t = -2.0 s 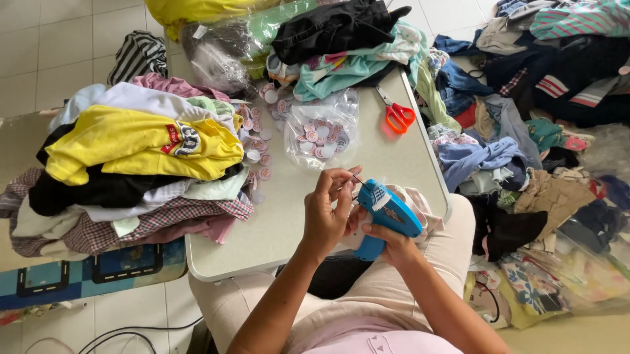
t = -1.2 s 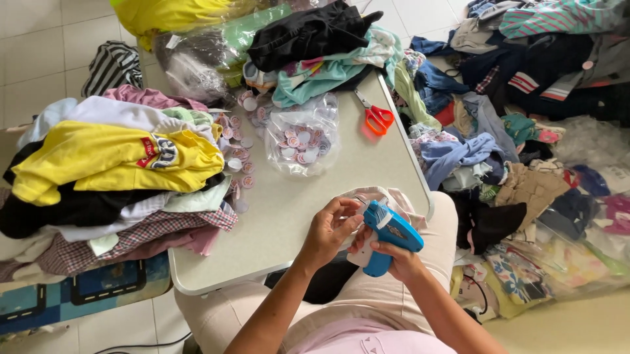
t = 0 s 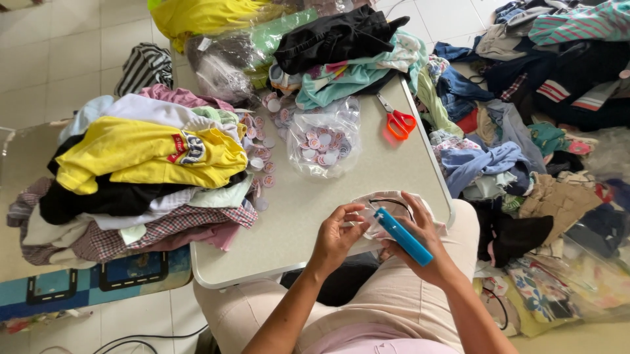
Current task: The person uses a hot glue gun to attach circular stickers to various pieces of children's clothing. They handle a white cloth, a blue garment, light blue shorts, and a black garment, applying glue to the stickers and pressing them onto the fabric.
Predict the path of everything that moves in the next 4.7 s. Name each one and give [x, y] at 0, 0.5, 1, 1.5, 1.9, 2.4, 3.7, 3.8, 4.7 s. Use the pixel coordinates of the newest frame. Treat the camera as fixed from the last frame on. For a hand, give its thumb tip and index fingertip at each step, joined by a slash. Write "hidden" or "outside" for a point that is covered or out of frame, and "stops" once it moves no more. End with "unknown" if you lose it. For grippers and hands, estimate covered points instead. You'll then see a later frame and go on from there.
blue tagging gun: [402, 236] [428, 229] [420, 232] [396, 243] [399, 238] [407, 233] [398, 237] [404, 234] [426, 232]
pale pink patterned garment: [392, 208] [384, 215] [356, 210] [354, 215] [343, 217] [341, 220] [354, 238] [351, 239] [327, 210]
round pink and white tag: hidden hidden [387, 205] hidden hidden hidden hidden [386, 198] [397, 198]
left hand: [370, 224]/[365, 207] [353, 222]/[350, 218] [342, 191]/[343, 191] [351, 209]/[352, 207] [339, 206]/[338, 205] [344, 218]/[347, 212] [365, 228]/[369, 224] [358, 227]/[361, 222] [349, 196]/[346, 202]
right hand: [384, 243]/[382, 226] [396, 231]/[397, 222] [388, 241]/[390, 233] [370, 253]/[362, 229] [374, 250]/[366, 225] [384, 242]/[375, 219] [361, 244]/[365, 231] [371, 243]/[375, 231] [386, 246]/[384, 216]

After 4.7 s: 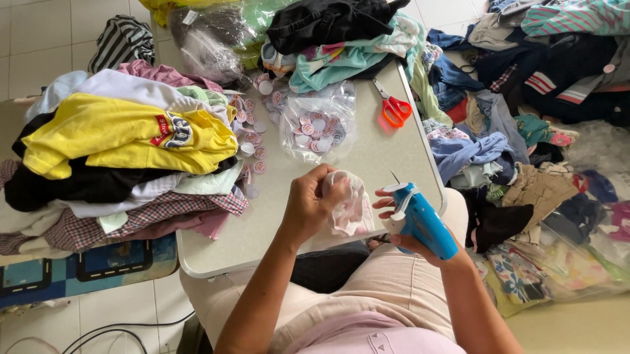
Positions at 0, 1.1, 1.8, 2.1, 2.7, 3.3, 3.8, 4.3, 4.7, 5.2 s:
blue tagging gun: [423, 222] [390, 220] [384, 236] [378, 242] [388, 237] [396, 230] [399, 226] [398, 226] [390, 243] [391, 244]
left hand: [347, 184]/[343, 191] [344, 180]/[346, 175] [350, 200]/[352, 198] [347, 201]/[348, 200] [356, 210]/[364, 208] [362, 202]/[369, 198] [370, 209]/[375, 203] [358, 215]/[359, 195] [344, 227]/[350, 224] [349, 231]/[352, 228]
right hand: [383, 236]/[381, 205] [364, 236]/[356, 212] [362, 245]/[358, 219] [363, 246]/[361, 214] [363, 241]/[360, 217] [352, 221]/[354, 224] [364, 236]/[364, 219] [356, 238]/[358, 224] [359, 266]/[356, 259] [362, 265]/[358, 265]

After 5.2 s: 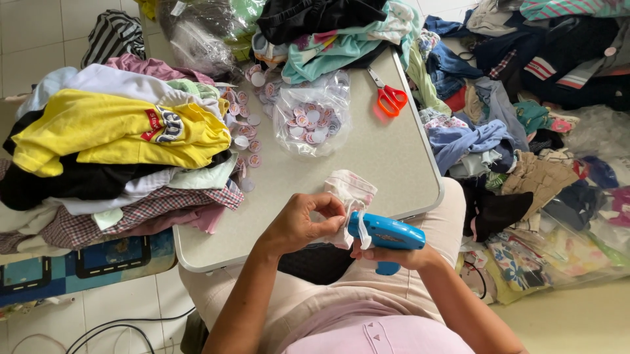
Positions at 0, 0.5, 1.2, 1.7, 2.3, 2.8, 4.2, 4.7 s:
blue tagging gun: [387, 234] [382, 234] [387, 208] [388, 209] [377, 208] [385, 190] [378, 186] [378, 186]
pale pink patterned garment: [348, 196] [347, 196] [343, 188] [342, 187] [339, 190] [307, 181] [313, 186] [325, 189]
round pink and white tag: hidden hidden hidden hidden hidden [284, 175] [356, 204] [358, 213]
left hand: [344, 222]/[347, 219] [337, 223]/[340, 220] [359, 198]/[353, 186] [361, 203]/[356, 190] [336, 186]/[335, 179] [288, 177]/[286, 165] [361, 216]/[356, 216] [363, 215]/[362, 228]
right hand: [358, 256]/[354, 256] [351, 258]/[349, 254] [348, 219]/[354, 202] [348, 221]/[347, 224] [348, 221]/[348, 230] [372, 205]/[387, 191] [361, 205]/[363, 210] [363, 207]/[348, 191]

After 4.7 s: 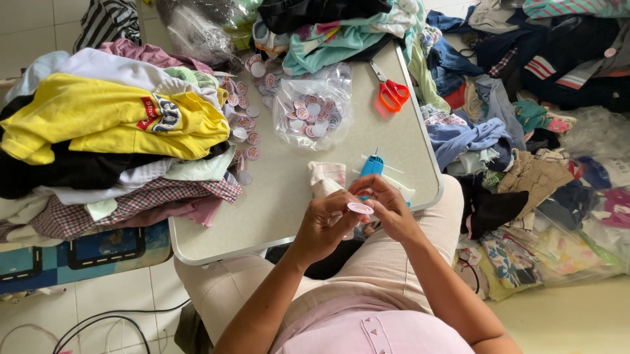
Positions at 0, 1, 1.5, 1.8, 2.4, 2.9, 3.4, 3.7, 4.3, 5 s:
pale pink patterned garment: [328, 183] [320, 210] [355, 42] [316, 17] [321, 29] stops
light blue garment: [464, 139] [464, 139] [464, 139] [464, 139] [464, 139] [464, 139] [464, 139] [464, 139] [464, 139] [530, 89]
round pink and white tag: [360, 207] [224, 171] hidden hidden hidden hidden hidden hidden hidden hidden
left hand: [366, 210]/[365, 223] [234, 164]/[239, 147] [279, 80]/[280, 74] [272, 63]/[267, 56] [271, 97]/[270, 79] [293, 152]/[294, 151] [322, 186]/[329, 187] [367, 159]/[379, 160] [433, 176]/[432, 147] [424, 183]/[427, 152]
right hand: [365, 202]/[350, 185] [357, 235]/[347, 207] [400, 21]/[388, 7] unknown

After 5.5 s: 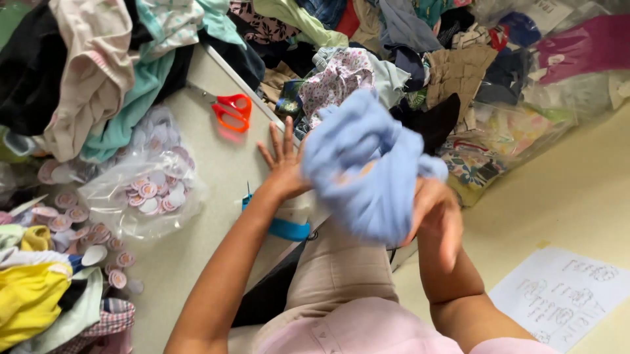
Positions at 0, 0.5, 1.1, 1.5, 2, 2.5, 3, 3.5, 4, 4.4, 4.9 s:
blue tagging gun: [283, 226] [283, 226] [283, 226] [283, 226] [283, 226] [283, 226] [283, 226] [262, 216] [299, 178] [362, 185] [258, 229]
light blue garment: [366, 167] [268, 302] [201, 347] outside outside outside outside outside outside outside outside
left hand: [325, 180]/[311, 138] [297, 243]/[274, 222] [287, 305]/[272, 311] [252, 335]/[246, 303] outside outside/[118, 353] [116, 350]/[136, 337] [198, 281]/[208, 280] [224, 250]/[230, 250] [230, 223]/[240, 225] [205, 233]/[205, 228]
right hand: [447, 253]/[400, 224] outside/[247, 297] [239, 315]/[232, 313] [247, 285]/[244, 279] [233, 325]/[225, 321] [273, 259]/[271, 271] [273, 254]/[286, 273] [284, 239]/[269, 206] [305, 205]/[313, 172] [352, 205]/[338, 174] [253, 239]/[245, 229]

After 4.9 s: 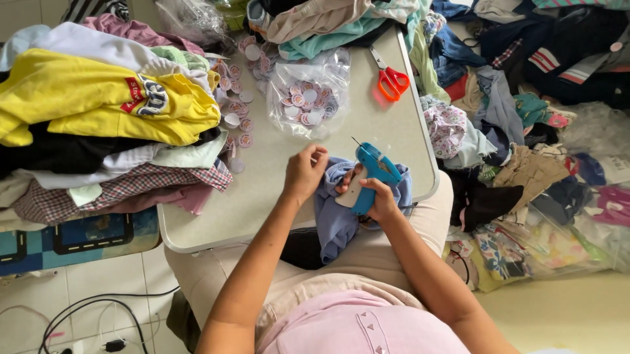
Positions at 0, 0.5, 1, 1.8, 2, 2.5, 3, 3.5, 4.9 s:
blue tagging gun: [370, 175] [375, 176] [373, 187] [362, 203] [368, 205] [394, 206] [381, 211] [380, 213] [391, 223]
light blue garment: [340, 208] [340, 208] [340, 208] [340, 208] [340, 208] [347, 198] [342, 199] [343, 197] [338, 181]
round pink and white tag: hidden hidden [335, 148] [331, 169] [344, 178] hidden hidden hidden hidden
left hand: [326, 156]/[326, 153] [311, 117]/[312, 115] [324, 150]/[331, 143] [332, 170]/[329, 164] [343, 180]/[343, 176] [338, 172]/[333, 164] [335, 181]/[335, 178] [330, 185]/[332, 179] [357, 207]/[366, 203]
right hand: [360, 182]/[358, 171] [360, 183]/[356, 172] [356, 203]/[348, 188] [343, 226]/[339, 206] [344, 225]/[341, 207] [375, 219]/[372, 214] [350, 224]/[352, 220] [349, 225]/[351, 220] [360, 232]/[360, 237]

